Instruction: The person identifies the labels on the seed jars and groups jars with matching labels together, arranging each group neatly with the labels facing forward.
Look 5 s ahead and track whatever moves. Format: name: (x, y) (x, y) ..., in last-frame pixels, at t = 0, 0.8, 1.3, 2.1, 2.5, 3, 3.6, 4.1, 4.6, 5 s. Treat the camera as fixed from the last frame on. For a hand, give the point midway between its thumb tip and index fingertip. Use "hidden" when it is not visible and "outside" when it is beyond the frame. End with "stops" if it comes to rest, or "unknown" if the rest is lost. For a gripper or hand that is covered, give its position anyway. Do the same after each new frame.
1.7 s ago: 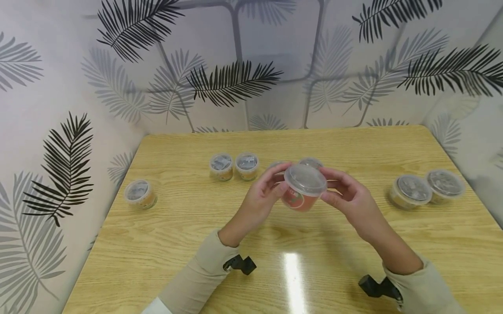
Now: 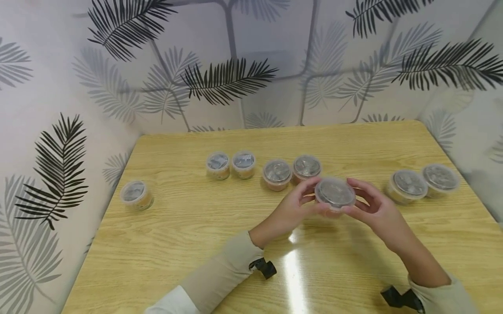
large clear jar with red label: (334, 197) (358, 205) (366, 200) (371, 193) stops
left hand: (320, 188) (347, 195) (353, 191) (358, 185) (359, 183) (360, 182) (361, 182) (348, 181) (298, 168) (251, 161)
right hand: (340, 191) (361, 199) (367, 195) (370, 189) (371, 188) (373, 187) (373, 187) (378, 189) (318, 182) (289, 167)

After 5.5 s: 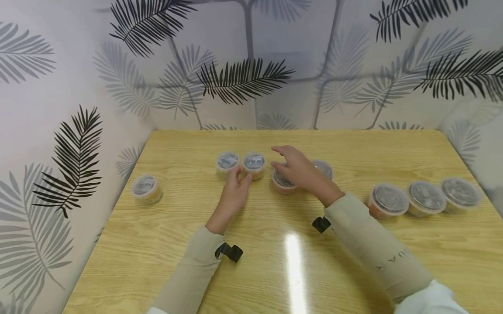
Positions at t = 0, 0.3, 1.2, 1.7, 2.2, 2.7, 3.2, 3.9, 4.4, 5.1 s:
small clear jar with yellow label: (254, 166) (254, 166) (267, 161) (273, 178) (273, 183) (273, 183) (267, 182) (265, 185) (257, 189) (223, 196)
left hand: (248, 169) (248, 167) (257, 162) (262, 171) (263, 173) (262, 175) (261, 175) (257, 177) (249, 182) (220, 190)
right hand: (271, 156) (260, 159) (269, 157) (278, 169) (281, 172) (284, 174) (277, 179) (275, 179) (267, 183) (233, 190)

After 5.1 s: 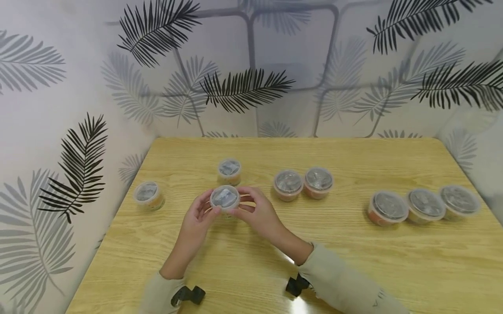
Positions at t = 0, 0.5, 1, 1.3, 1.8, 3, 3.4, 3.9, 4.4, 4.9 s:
small clear jar with yellow label: (225, 201) (207, 205) (195, 204) (187, 200) (177, 201) (172, 200) stops
small clear jar with yellow label: (229, 172) (229, 172) (229, 172) (229, 172) (229, 172) (229, 172) (229, 172) (230, 171) (230, 176) (232, 182)
left hand: (221, 196) (205, 197) (194, 197) (185, 196) (175, 197) (172, 209) (209, 197) (224, 168) (226, 170) (228, 174)
right hand: (235, 195) (217, 197) (206, 196) (199, 194) (191, 195) (224, 185) (247, 173) (243, 166) (240, 171) (240, 178)

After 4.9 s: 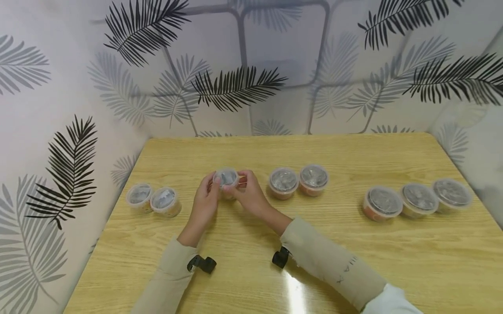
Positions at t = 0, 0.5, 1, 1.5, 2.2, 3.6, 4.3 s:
small clear jar with yellow label: (226, 182) (230, 191) (231, 195) (230, 198) (227, 198) (222, 203) (201, 205)
left hand: (222, 174) (225, 180) (225, 184) (225, 186) (221, 190) (217, 197) (198, 202)
right hand: (234, 177) (237, 186) (240, 188) (238, 189) (239, 191) (233, 196) (213, 198)

